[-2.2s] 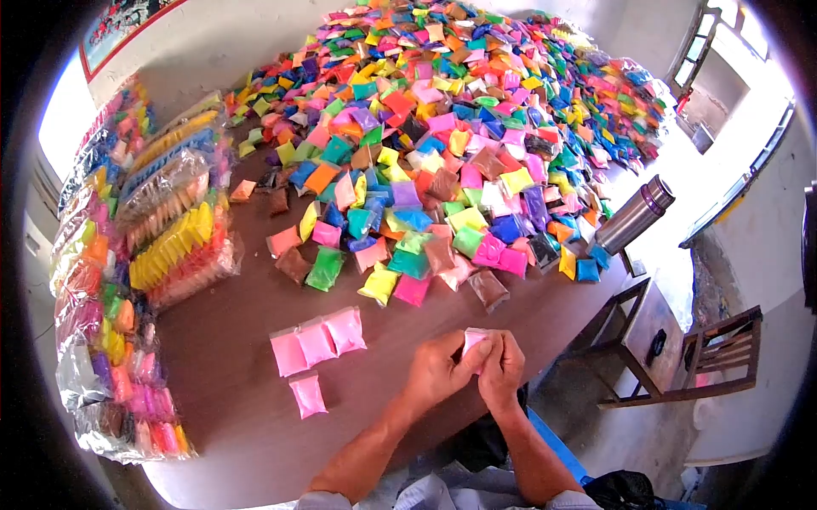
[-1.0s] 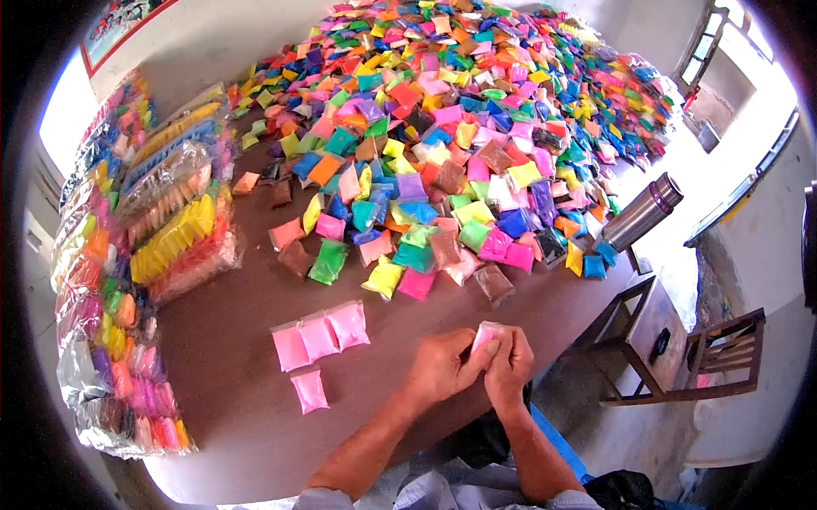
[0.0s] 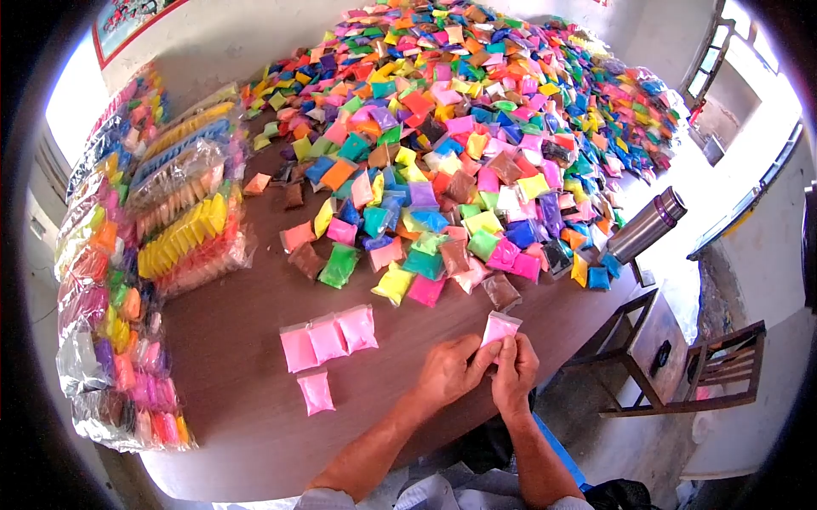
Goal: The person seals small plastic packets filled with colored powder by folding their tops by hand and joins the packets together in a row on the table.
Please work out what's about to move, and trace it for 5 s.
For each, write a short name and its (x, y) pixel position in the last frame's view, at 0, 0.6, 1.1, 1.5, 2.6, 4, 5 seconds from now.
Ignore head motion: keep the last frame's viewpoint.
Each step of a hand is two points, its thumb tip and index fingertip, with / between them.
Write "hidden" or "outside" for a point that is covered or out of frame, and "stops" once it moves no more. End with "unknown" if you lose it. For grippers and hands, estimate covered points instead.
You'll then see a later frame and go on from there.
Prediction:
light pink powder packet: (499, 331) (494, 327) (491, 337) (485, 344) (488, 342) (501, 330) (485, 339)
left hand: (495, 349)/(481, 351) (490, 344)/(478, 341) (490, 344)/(484, 347) (488, 341)/(482, 341) (484, 337)/(475, 344) (489, 344)/(475, 352) (484, 336)/(472, 343)

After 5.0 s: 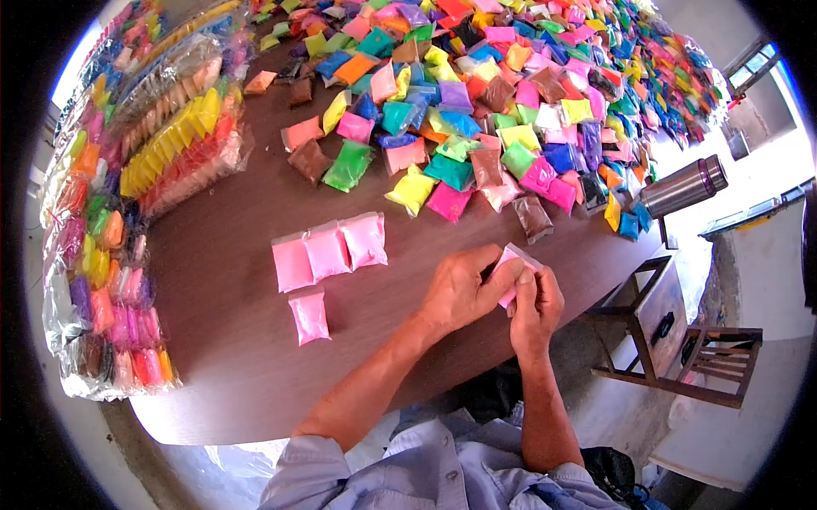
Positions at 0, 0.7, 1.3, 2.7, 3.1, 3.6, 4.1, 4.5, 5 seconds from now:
light pink powder packet: (514, 269) (503, 273) (506, 285) (525, 263) (524, 263) (527, 262) (527, 261) (521, 275) (479, 356)
left hand: (516, 265)/(499, 271) (514, 263)/(498, 270) (512, 256)/(502, 268) (523, 278)/(506, 274) (527, 281)/(509, 273) (522, 280)/(507, 273) (524, 273)/(516, 267) (521, 276)/(516, 279) (478, 349)/(471, 342)
right hand: (526, 271)/(515, 276) (524, 270)/(514, 270) (522, 271)/(512, 273) (543, 267)/(530, 269) (540, 267)/(528, 268) (541, 269)/(531, 268) (544, 269)/(534, 269) (532, 282)/(528, 275) (499, 359)/(493, 347)

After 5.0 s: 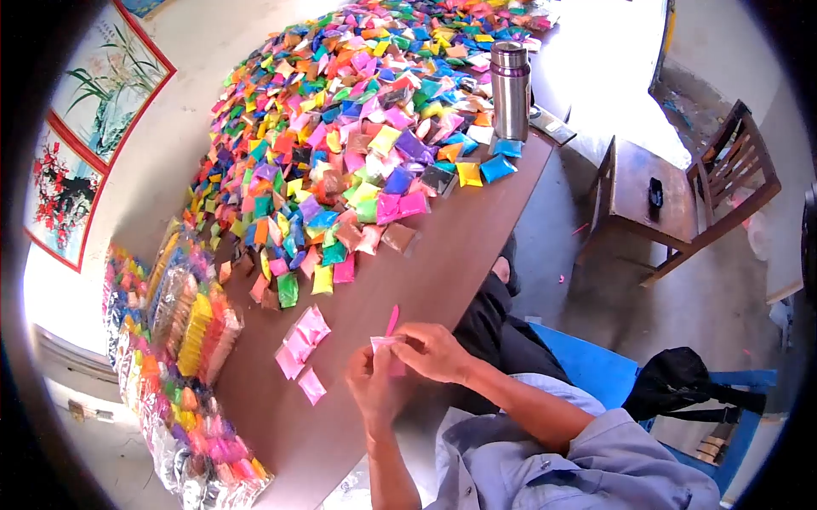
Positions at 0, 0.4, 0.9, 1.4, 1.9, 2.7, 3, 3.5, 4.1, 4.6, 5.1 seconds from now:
left hand: (382, 348)/(386, 347) (377, 348)/(386, 348) (368, 349)/(377, 348) (366, 351)/(375, 350) (372, 350)/(380, 344) (379, 346)/(386, 341) (376, 351)/(384, 352) (374, 353)/(378, 345) (381, 348)/(384, 343) stops
right hand: (395, 347)/(397, 342) (393, 345)/(391, 342) (392, 342)/(395, 345) (392, 337)/(397, 341) (392, 333)/(398, 338) (395, 333)/(401, 336) (395, 332)/(401, 335) (394, 335)/(395, 335) (394, 334)/(394, 334) (396, 327)/(396, 329) (394, 326)/(397, 327)

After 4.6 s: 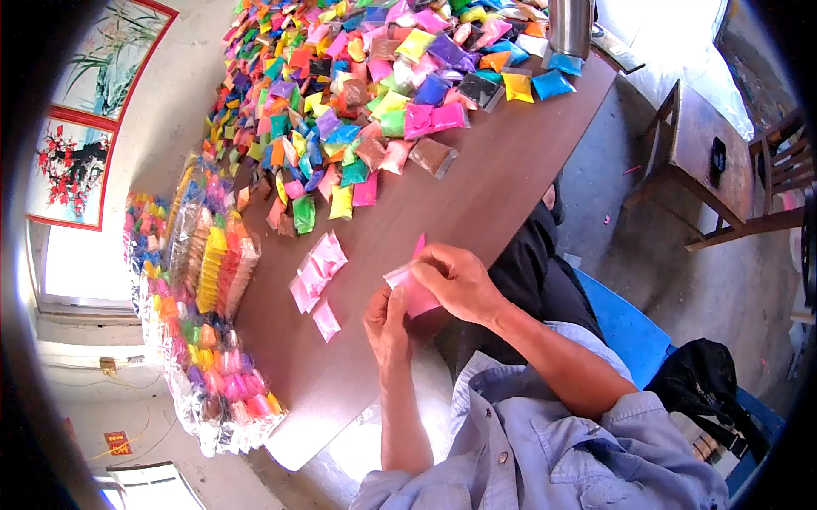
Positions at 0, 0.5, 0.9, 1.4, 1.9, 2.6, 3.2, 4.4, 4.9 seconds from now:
light pink powder packet: (412, 288) (404, 281) (404, 274) (402, 267) (395, 266) (388, 281) (407, 283) stops
left hand: (396, 288)/(405, 291) (403, 288)/(409, 280) (407, 289)/(412, 282) (401, 287)/(406, 282) (395, 288)/(400, 285) (389, 288)/(386, 289) (392, 283)/(391, 275) (401, 284)/(408, 282) (403, 282)/(407, 281)
right hand: (418, 266)/(418, 267) (415, 265)/(419, 265) (412, 270)/(424, 276) (417, 270)/(424, 273) (414, 277)/(417, 269) (411, 290)/(410, 274) (424, 271)/(424, 270) (416, 275)/(420, 269) (416, 275)/(418, 266)

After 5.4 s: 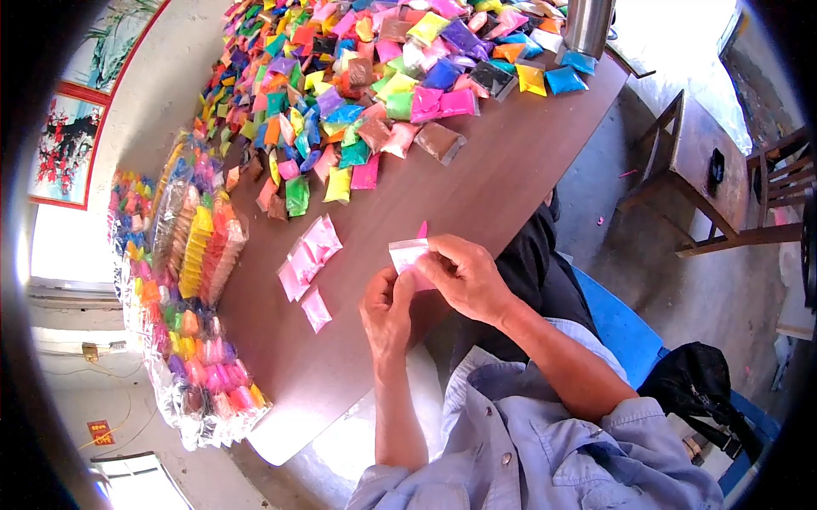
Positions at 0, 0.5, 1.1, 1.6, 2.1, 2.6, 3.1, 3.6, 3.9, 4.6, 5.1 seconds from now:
light pink powder packet: (410, 259) (407, 258) (410, 268) (414, 279) (414, 279) (413, 282) (409, 276) (406, 266) (417, 245) (461, 200) (510, 133)
left hand: (404, 274)/(408, 270) (413, 274)/(412, 268) (400, 275)/(404, 270) (399, 270)/(404, 265) (397, 274)/(403, 271) (395, 272)/(403, 269) (408, 278)/(409, 268) (406, 277)/(404, 268) (423, 261)/(423, 252) (457, 220)/(464, 221) (506, 139)/(499, 142)
right hand: (421, 261)/(422, 248) (420, 264)/(422, 250) (422, 269)/(422, 258) (420, 269)/(420, 262) (421, 268)/(419, 260) (418, 270)/(420, 263) (420, 268)/(418, 260) (413, 268)/(415, 253) (429, 245)/(430, 238) (472, 195)/(475, 195) (523, 126)/(519, 130)

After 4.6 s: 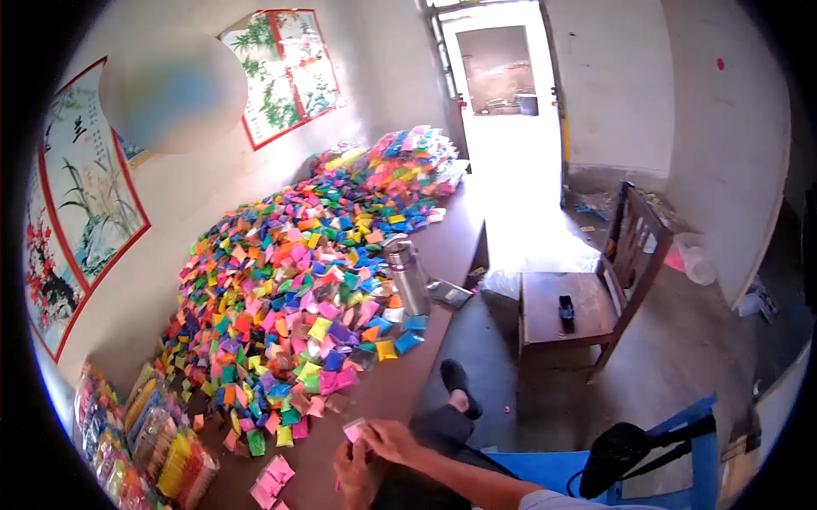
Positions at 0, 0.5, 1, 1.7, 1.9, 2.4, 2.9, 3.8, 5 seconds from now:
light pink powder packet: (356, 432) (375, 389) (376, 389) (380, 401) (380, 401) (378, 397) (376, 394) (381, 389) (384, 375)
left hand: (356, 443)/(363, 443) (372, 393)/(372, 396) (369, 387)/(371, 394) (369, 387)/(374, 392) (369, 387)/(373, 393) (370, 387)/(375, 390) (373, 388)/(374, 393) (372, 387)/(376, 390) (373, 385)/(373, 384)
right hand: (361, 428)/(365, 428) (379, 383)/(380, 386) (378, 382)/(384, 385) (377, 387)/(379, 387) (377, 385)/(381, 386) (381, 384)/(384, 383) (384, 383)/(385, 385) (387, 381)/(389, 384) (397, 375)/(403, 372)

